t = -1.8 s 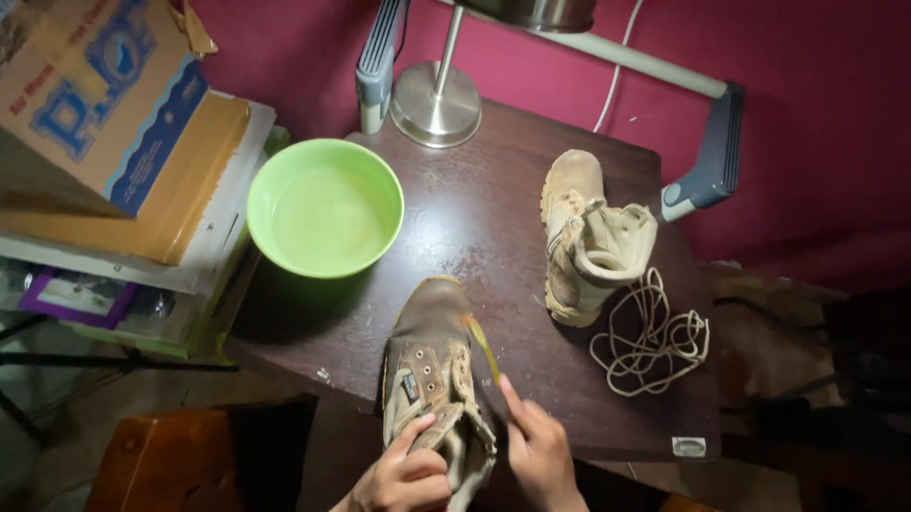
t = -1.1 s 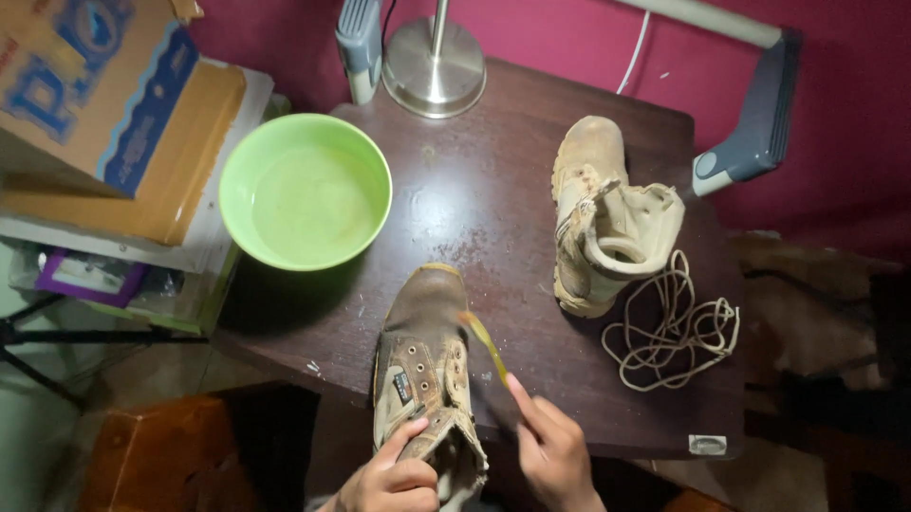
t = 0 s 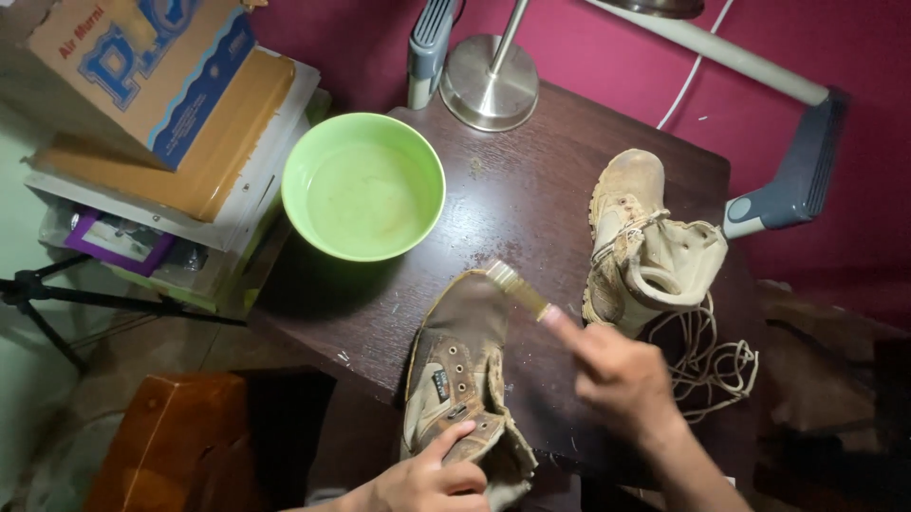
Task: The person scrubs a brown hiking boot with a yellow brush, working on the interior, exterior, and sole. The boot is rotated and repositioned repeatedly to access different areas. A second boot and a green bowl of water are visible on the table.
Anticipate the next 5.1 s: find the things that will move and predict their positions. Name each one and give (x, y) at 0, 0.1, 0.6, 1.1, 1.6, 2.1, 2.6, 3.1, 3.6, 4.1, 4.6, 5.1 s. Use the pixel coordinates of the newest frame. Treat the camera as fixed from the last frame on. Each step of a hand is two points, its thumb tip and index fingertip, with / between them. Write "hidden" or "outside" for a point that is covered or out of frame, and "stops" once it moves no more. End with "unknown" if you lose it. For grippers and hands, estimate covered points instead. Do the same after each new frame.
dark brown hiking boot: (461, 384) (465, 386) (475, 396) (476, 398) (494, 382) (481, 379) (494, 369) (501, 368) (500, 363) (500, 367) stops
yellow toothbrush: (531, 299) (508, 321) (531, 323) (552, 336) (565, 361) (532, 400) (531, 398) (538, 406) (539, 405) (530, 411) (540, 410) (545, 419)
left hand: (476, 493)/(478, 508) (482, 493)/(485, 502) outside outside (461, 488)/(459, 475) (478, 436)/(462, 367) (480, 397)/(479, 391) (459, 431)/(489, 382) (453, 459)/(491, 387) (450, 468)/(486, 383) (447, 460)/(482, 383) (445, 456)/(482, 376)
right hand: (592, 369)/(551, 313) (568, 368)/(528, 332) (610, 373)/(558, 338) (637, 393)/(580, 345) (642, 411)/(591, 374) (606, 458)/(558, 418) (615, 465)/(558, 413) (619, 480)/(569, 427) (602, 473)/(566, 423) (603, 478)/(558, 425) (617, 486)/(567, 427) (623, 494)/(570, 442)

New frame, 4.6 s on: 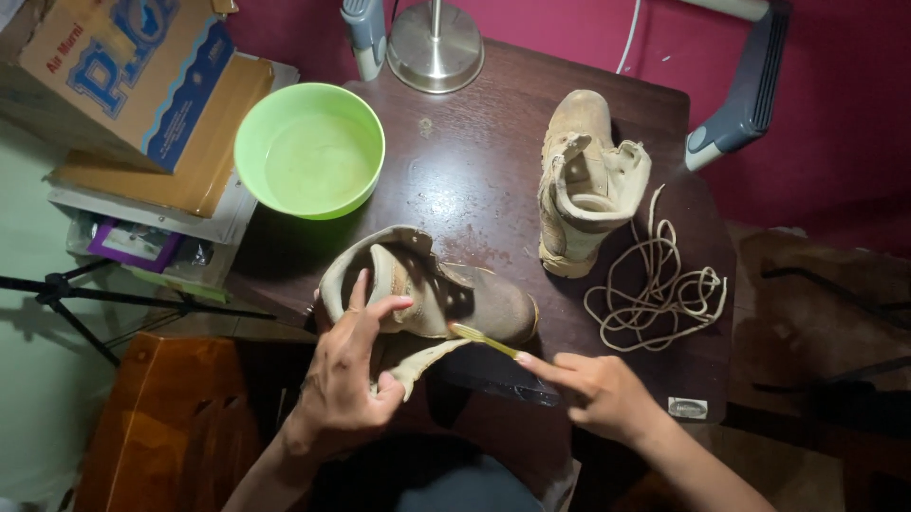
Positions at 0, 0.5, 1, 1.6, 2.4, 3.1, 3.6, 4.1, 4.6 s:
yellow toothbrush: (497, 346) (501, 353) (508, 355) (492, 318) (472, 320) (485, 342) (519, 355) (542, 352) (504, 345)
left hand: (383, 376)/(405, 301) (384, 374)/(407, 297) (383, 375)/(403, 298) (382, 373)/(399, 288) (382, 381)/(406, 295) (383, 382)/(394, 283) (386, 382)/(400, 277) (385, 394)/(394, 299) (385, 392)/(390, 293)
right hand: (575, 411)/(520, 357) (580, 417)/(523, 370) (583, 413)/(531, 368) (546, 393)/(508, 335) (521, 409)/(488, 337) (528, 431)/(500, 368) (592, 427)/(540, 373) (630, 405)/(567, 364) (591, 385)/(524, 357)

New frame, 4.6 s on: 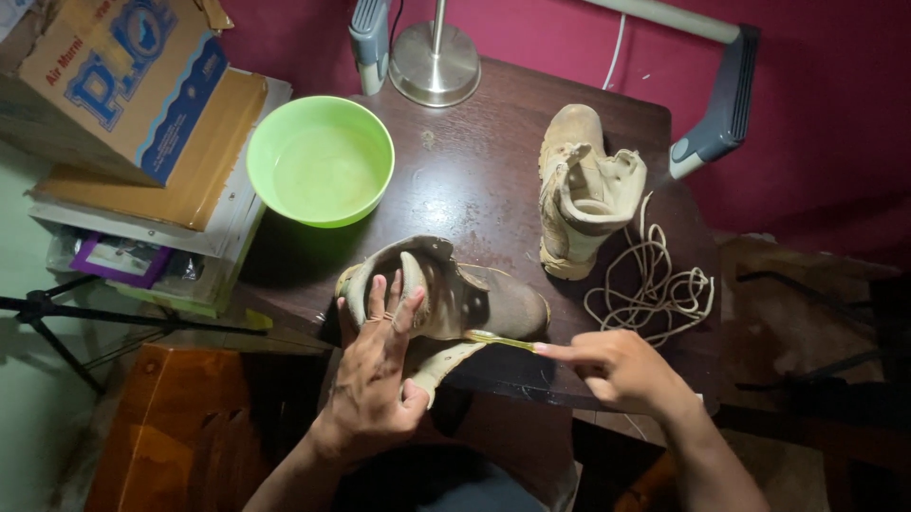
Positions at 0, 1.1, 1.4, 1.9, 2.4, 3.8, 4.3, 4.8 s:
dark brown hiking boot: (438, 296) (432, 298) (437, 298) (433, 295) (442, 300) (458, 291) (444, 302) (447, 296)
yellow toothbrush: (514, 343) (505, 333) (504, 333) (517, 307) (513, 348) (508, 351) (614, 345) (637, 350)
left hand: (407, 389)/(415, 290) (410, 391)/(422, 292) (411, 393)/(423, 293) (409, 385)/(416, 286) (417, 317)/(412, 280) (418, 293)/(439, 289) (385, 323)/(441, 288) (423, 277)/(436, 286)
right hand: (599, 378)/(535, 353) (604, 338)/(523, 332) (608, 349)/(524, 333) (587, 355)/(537, 316) (558, 421)/(527, 365) (551, 452)/(527, 378) (637, 423)/(634, 373) (655, 413)/(650, 369)

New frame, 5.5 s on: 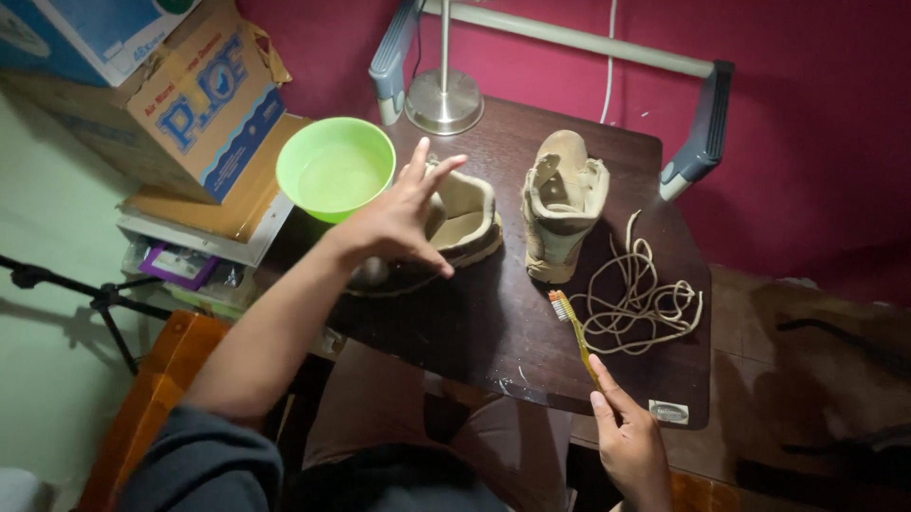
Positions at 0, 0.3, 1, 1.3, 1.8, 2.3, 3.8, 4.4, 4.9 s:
dark brown hiking boot: (427, 239) (431, 246) (435, 276) (429, 281) (423, 282) stops
yellow toothbrush: (579, 337) (576, 335) (590, 330) (541, 295) (521, 286) (487, 285) (522, 268) (464, 287) (496, 275)
left hand: (445, 283)/(465, 162) (459, 225)/(465, 189) (436, 227)/(445, 207) (434, 230)/(446, 212) (429, 228)/(442, 211) (428, 230)/(441, 211) (439, 253)/(420, 221) (419, 247)/(443, 157) (420, 241)/(436, 159)
right hand: (596, 396)/(593, 357) (595, 396)/(590, 357) (603, 393)/(605, 353) (553, 351)/(550, 315) (541, 343)/(535, 308) (520, 349)/(503, 310) (535, 327)/(533, 293) (491, 363)/(475, 315) (500, 338)/(501, 308)

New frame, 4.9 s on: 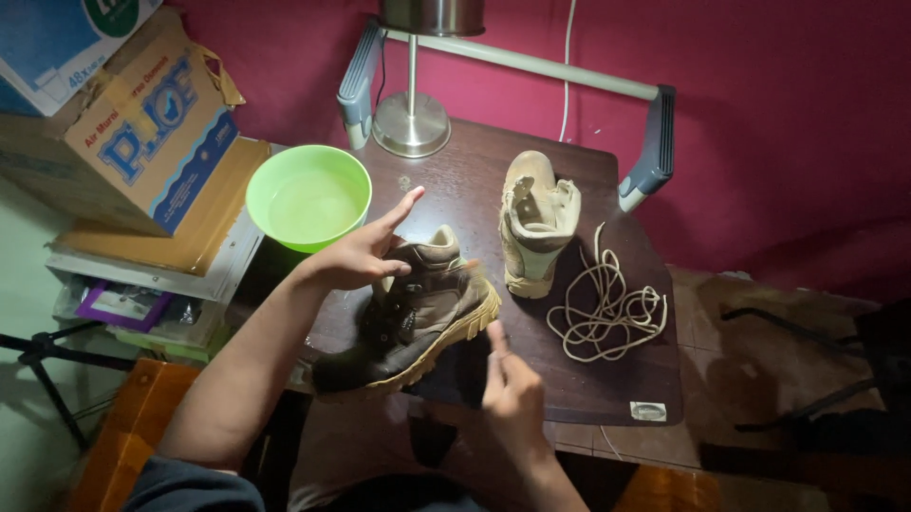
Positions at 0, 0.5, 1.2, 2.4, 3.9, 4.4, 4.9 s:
dark brown hiking boot: (413, 317) (409, 317) (401, 311) (395, 319) (439, 315) (441, 294) (440, 297)
yellow toothbrush: (485, 299) (488, 277) (508, 304) (509, 341) (584, 352) (542, 329) (524, 346)
left hand: (411, 272)/(421, 190) (406, 277)/(418, 192) (449, 317)/(453, 250) (433, 353)/(415, 320) (437, 364)/(445, 369) (454, 365)/(436, 318) (473, 359)/(432, 321)
right hand: (494, 360)/(493, 330) (499, 336)/(500, 300) (539, 383)/(523, 333) (545, 405)/(524, 360) (593, 395)/(596, 369) (566, 383)/(558, 347) (573, 399)/(544, 362)

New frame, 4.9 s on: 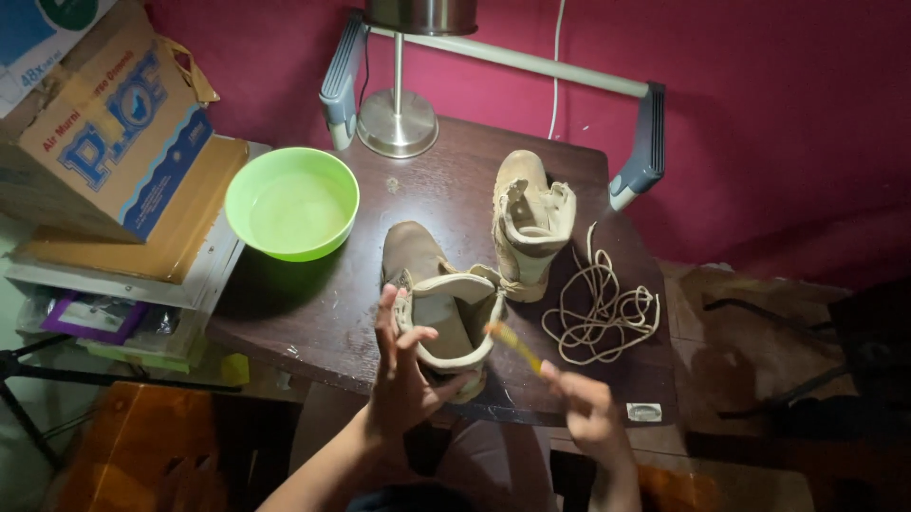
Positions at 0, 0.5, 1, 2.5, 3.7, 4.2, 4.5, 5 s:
dark brown hiking boot: (438, 309) (432, 306) (431, 306) (431, 298) (451, 299) (464, 291) stops
yellow toothbrush: (522, 351) (526, 360) (534, 324) (495, 369) (530, 347) (500, 357) (484, 364) (506, 341)
left hand: (475, 371)/(432, 335) (456, 372)/(393, 301) (449, 371)/(391, 293) (467, 351)/(393, 287) (462, 344)/(445, 337) (490, 334)/(464, 331) (471, 338)/(479, 323) (451, 323)/(469, 327)
right hand: (572, 404)/(543, 368) (574, 430)/(551, 378) (549, 372)/(549, 342) (515, 413)/(511, 386) (525, 403)/(536, 374) (496, 432)/(506, 387) (463, 430)/(484, 396) (484, 405)/(502, 367)

